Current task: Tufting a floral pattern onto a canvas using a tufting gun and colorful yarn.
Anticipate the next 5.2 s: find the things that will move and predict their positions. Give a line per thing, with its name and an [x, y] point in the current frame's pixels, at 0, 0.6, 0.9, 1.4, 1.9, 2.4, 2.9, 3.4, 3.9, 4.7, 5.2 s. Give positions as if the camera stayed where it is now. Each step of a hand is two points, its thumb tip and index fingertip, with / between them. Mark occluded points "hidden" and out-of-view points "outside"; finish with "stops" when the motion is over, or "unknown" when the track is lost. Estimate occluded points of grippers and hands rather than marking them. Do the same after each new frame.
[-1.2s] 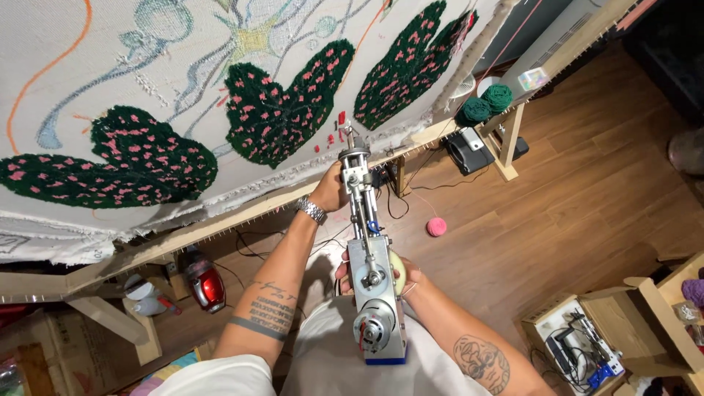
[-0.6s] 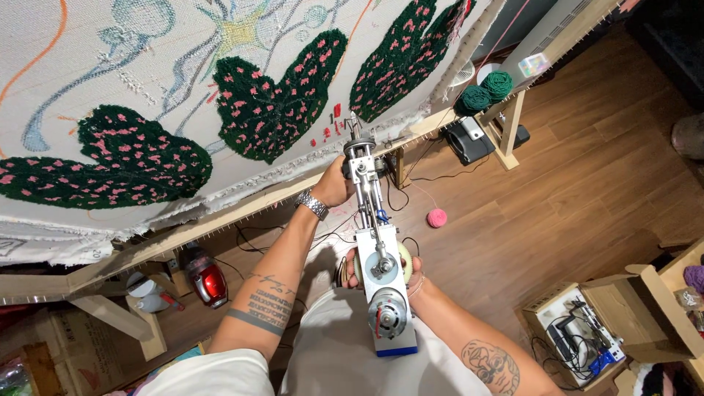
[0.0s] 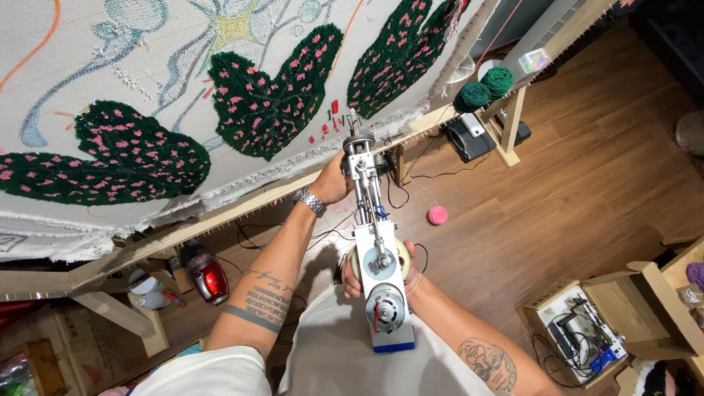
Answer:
silver and blue tufting gun: [376, 246] [374, 243] [373, 237] [376, 236] [376, 233] [365, 182] [368, 175] [375, 183] [384, 173] [383, 168] [382, 166]
left hand: [359, 169]/[363, 160] [361, 177]/[363, 170] [357, 171]/[361, 164] [363, 176]/[365, 165] [361, 174]/[363, 166] [308, 165]/[307, 171] [307, 174]/[305, 183] [313, 173]/[314, 169] [322, 175]/[316, 191] stops
right hand: [418, 246]/[350, 268] [418, 243]/[352, 275] [416, 253]/[346, 249] [420, 243]/[347, 263] [417, 233]/[349, 250] [430, 260]/[392, 218] [415, 219]/[407, 207] [398, 228]/[404, 209] [408, 216]/[410, 206] [404, 210]/[409, 205] [403, 209]/[408, 206]

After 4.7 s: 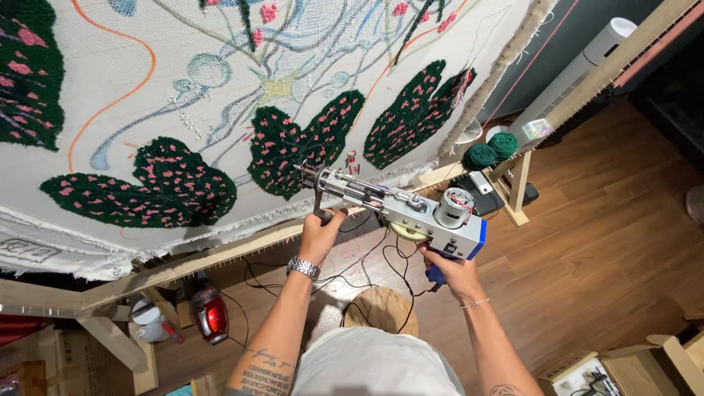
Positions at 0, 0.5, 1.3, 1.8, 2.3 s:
silver and blue tufting gun: [404, 210] [402, 209] [427, 207] [419, 203] [413, 210]
left hand: [344, 213]/[337, 227] [342, 212]/[335, 228] [350, 216]/[345, 209] [345, 215]/[345, 211] [344, 218]/[349, 221]
right hand: [422, 251]/[428, 247] [422, 250]/[426, 248] [443, 247]/[440, 237] [437, 245]/[437, 234] [436, 249]/[436, 241]

